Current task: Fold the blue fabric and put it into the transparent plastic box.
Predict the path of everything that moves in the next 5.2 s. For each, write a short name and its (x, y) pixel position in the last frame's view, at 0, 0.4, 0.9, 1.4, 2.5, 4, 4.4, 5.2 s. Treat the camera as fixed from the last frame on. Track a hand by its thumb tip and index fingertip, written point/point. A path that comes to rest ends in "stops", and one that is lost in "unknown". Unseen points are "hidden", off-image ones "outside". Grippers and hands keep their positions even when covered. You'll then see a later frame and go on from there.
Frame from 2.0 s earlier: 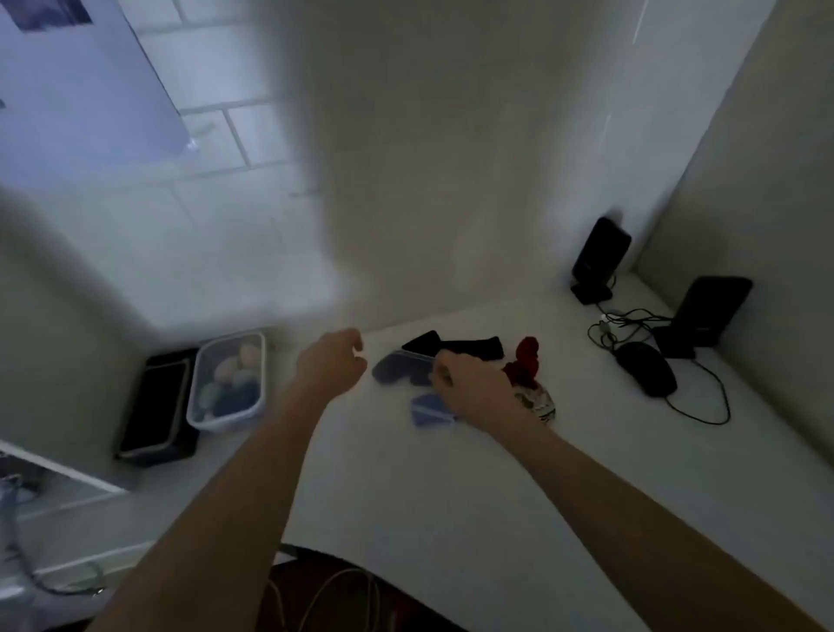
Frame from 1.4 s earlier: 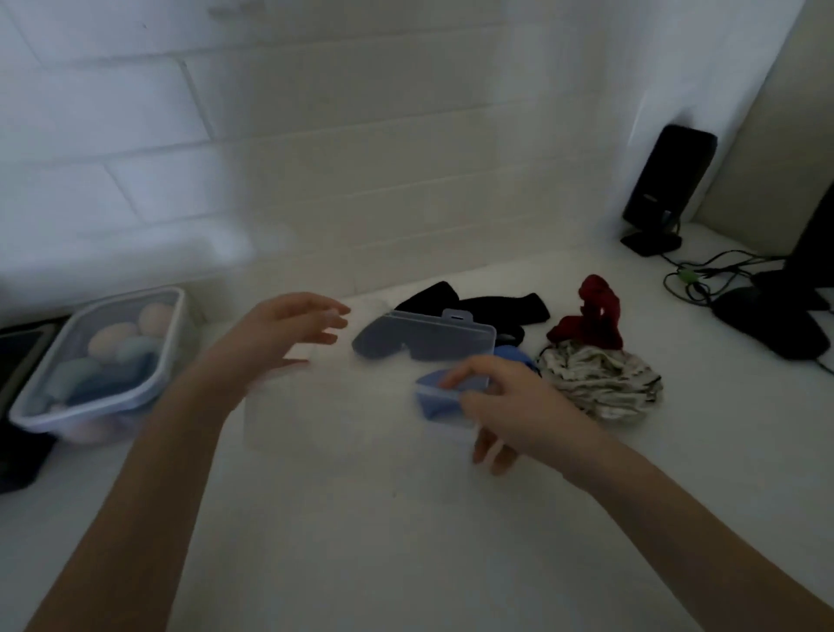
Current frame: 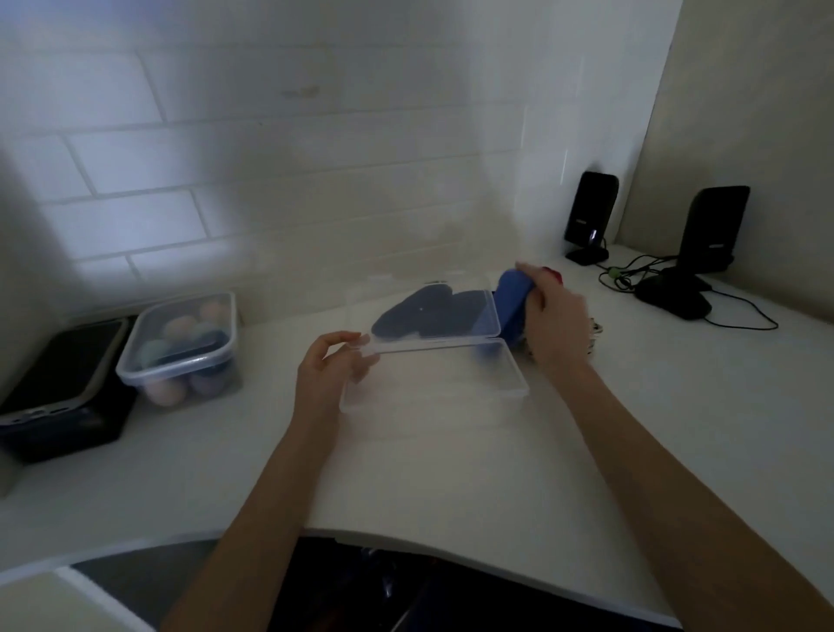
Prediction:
transparent plastic box with hinged lid: (433, 371) (481, 370) stops
blue fabric band: (508, 306) (476, 266) (456, 323) (449, 330) (448, 324) (459, 351) (431, 389) (421, 412)
left hand: (358, 355)/(360, 339) (409, 356)/(413, 338) (486, 313)/(464, 274) (465, 320)/(468, 302) (443, 300)/(460, 292) (451, 365)/(463, 335) (398, 351)/(430, 341) (395, 347)/(419, 355)
right hand: (538, 289)/(525, 264) (519, 232)/(493, 202) (485, 291)/(467, 276) (452, 312)/(456, 296) (468, 311)/(442, 285) (459, 367)/(458, 341) (436, 403)/(439, 382) (417, 408)/(412, 391)

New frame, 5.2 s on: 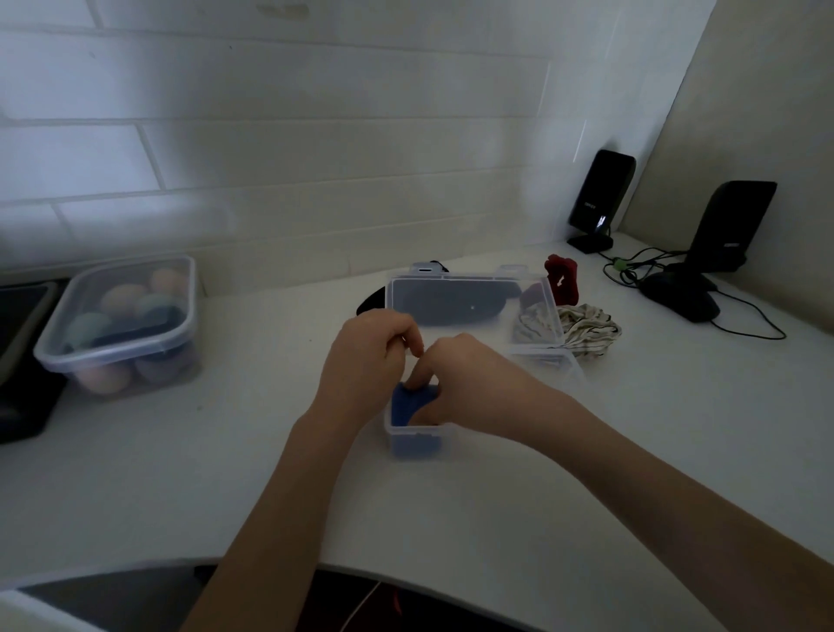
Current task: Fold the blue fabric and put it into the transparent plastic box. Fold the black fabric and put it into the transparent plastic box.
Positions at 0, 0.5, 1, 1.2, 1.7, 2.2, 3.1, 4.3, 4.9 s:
black fabric band: (399, 295) (399, 295) (399, 295) (399, 295) (401, 298) (348, 277) (409, 265) (392, 269) (418, 242)
left hand: (388, 341)/(415, 351) (390, 343)/(415, 356) (388, 343)/(423, 351) (358, 337)/(396, 338) (393, 311)/(388, 302) (323, 265)/(320, 245) (389, 222)/(428, 227) (364, 226)/(422, 220) (411, 251)/(430, 237)
right hand: (410, 413)/(404, 391) (423, 416)/(406, 395) (420, 415)/(406, 399) (430, 392)/(414, 371) (486, 354)/(473, 353) (476, 303)/(457, 294) (399, 310)/(400, 288) (407, 297)/(425, 310) (433, 276)/(438, 284)

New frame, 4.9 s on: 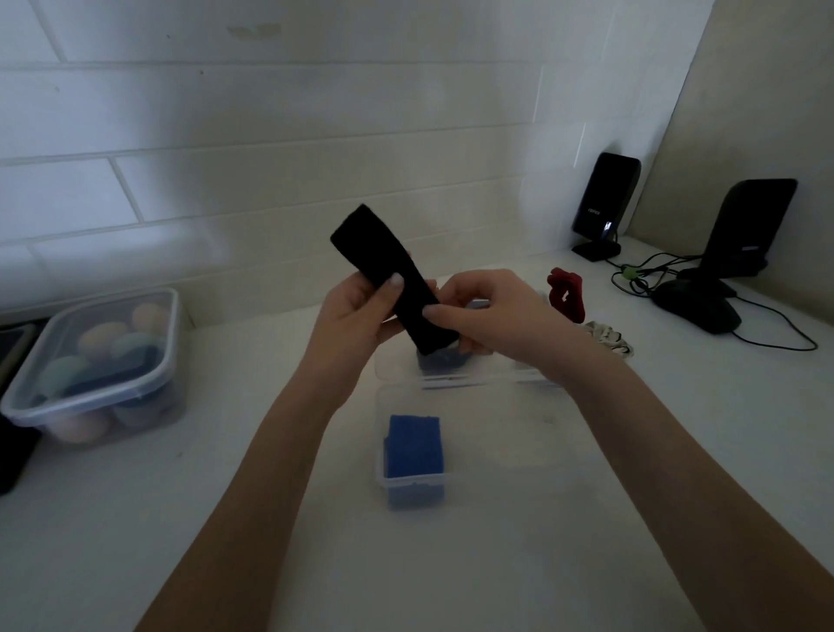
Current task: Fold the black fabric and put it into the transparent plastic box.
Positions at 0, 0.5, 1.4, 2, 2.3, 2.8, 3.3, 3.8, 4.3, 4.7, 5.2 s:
black fabric band: (395, 279) (446, 291) (407, 334) (407, 308) (417, 298) (413, 296) (414, 312) (423, 323) (439, 308) (433, 311) (454, 323)
left hand: (397, 279)/(417, 263) (446, 330)/(407, 244) (395, 282)/(420, 288) (403, 299)/(430, 290) (411, 296)/(435, 283) (424, 285)/(445, 280) (433, 311)/(443, 283) (450, 317)/(464, 310) (430, 284)/(466, 284) (421, 294)/(456, 300) (448, 338)/(455, 315)
right hand: (422, 305)/(428, 313) (449, 271)/(465, 280) (431, 355)/(393, 323) (417, 324)/(404, 306) (419, 282)/(419, 308) (412, 285)/(420, 308) (411, 286)/(399, 259) (420, 283)/(420, 287) (436, 268)/(430, 276) (437, 273)/(418, 274) (444, 280)/(440, 287)

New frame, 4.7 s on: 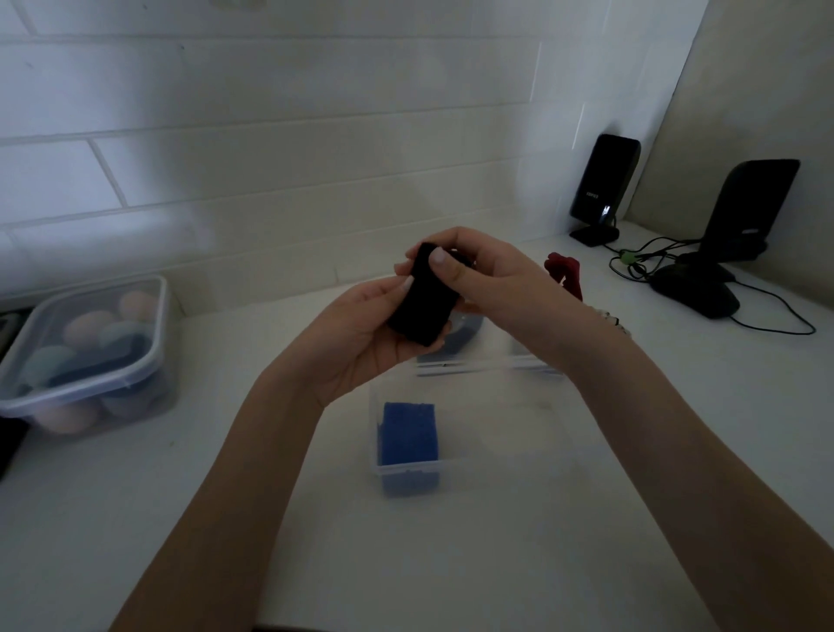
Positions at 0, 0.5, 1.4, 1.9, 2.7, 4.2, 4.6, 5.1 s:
black fabric band: (426, 296) (449, 307) (459, 436) (456, 441) (455, 427) stops
black fabric band: (452, 336) (452, 336) (452, 336) (452, 336) (452, 336) (385, 237) (428, 330) (456, 290)
left hand: (414, 279)/(451, 285) (442, 323)/(450, 300) (438, 370)/(436, 384) (429, 372)/(430, 383) (345, 283)/(357, 294) (343, 246)/(345, 240) (421, 271)/(436, 262) (424, 242)/(446, 235)
right hand: (430, 257)/(411, 258) (438, 264)/(434, 271) (448, 411)/(462, 398) (458, 438)/(434, 400) (466, 430)/(459, 384) (479, 359)/(474, 350) (467, 314)/(462, 292) (460, 325)/(484, 332)

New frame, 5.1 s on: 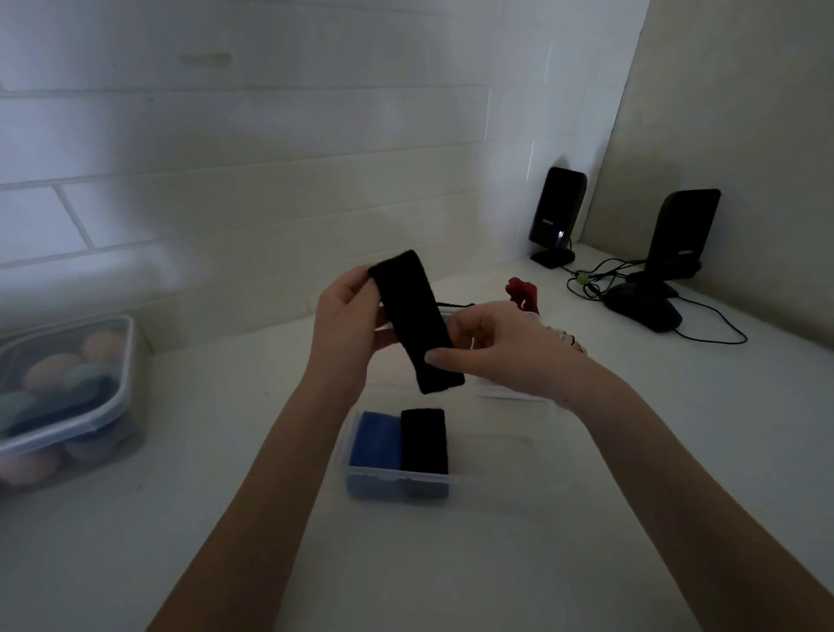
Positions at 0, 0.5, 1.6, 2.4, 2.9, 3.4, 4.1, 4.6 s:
black fabric band: (418, 322) (432, 329) (428, 343) (446, 324) (437, 327) (429, 337) (449, 340) (453, 341)
left hand: (388, 277)/(409, 270) (407, 285)/(434, 284) (410, 269)/(438, 288) (436, 345)/(439, 314) (405, 298)/(435, 298) (420, 312)/(438, 302) (434, 322)/(452, 311) (462, 331)/(469, 316)
right hand: (425, 353)/(448, 358) (425, 330)/(432, 340) (420, 353)/(413, 339) (431, 340)/(428, 315) (438, 338)/(434, 321) (434, 355)/(421, 350) (450, 316)/(453, 337) (447, 319)/(477, 338)

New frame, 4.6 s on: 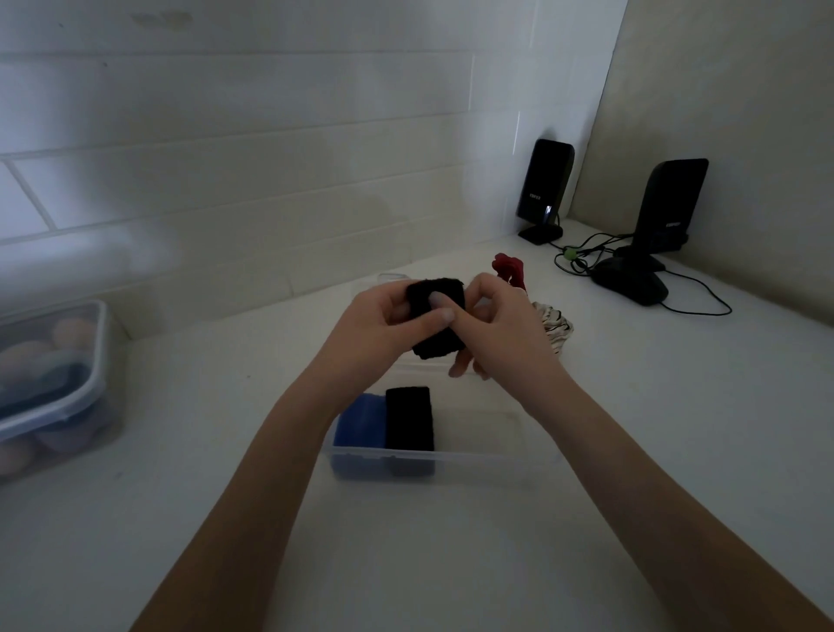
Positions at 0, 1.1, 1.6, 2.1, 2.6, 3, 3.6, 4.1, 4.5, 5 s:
black fabric band: (437, 317) (427, 330) (436, 346) (443, 369) (479, 404) (465, 437) (454, 443) stops
left hand: (445, 306)/(452, 291) (463, 338)/(465, 331) (468, 348)/(473, 358) (478, 374)/(476, 388) (447, 338)/(433, 361) (444, 375)/(437, 390) (427, 434)/(439, 414) (428, 443)/(444, 409) (423, 453)/(449, 409) (430, 455)/(451, 413)
right hand: (430, 295)/(461, 314) (427, 293)/(423, 299) (431, 299)/(426, 307) (428, 299)/(447, 351) (429, 355)/(461, 379) (447, 407)/(447, 412) (439, 414)/(442, 402) (440, 442)/(452, 410) (453, 449)/(456, 427) (444, 452)/(469, 435)

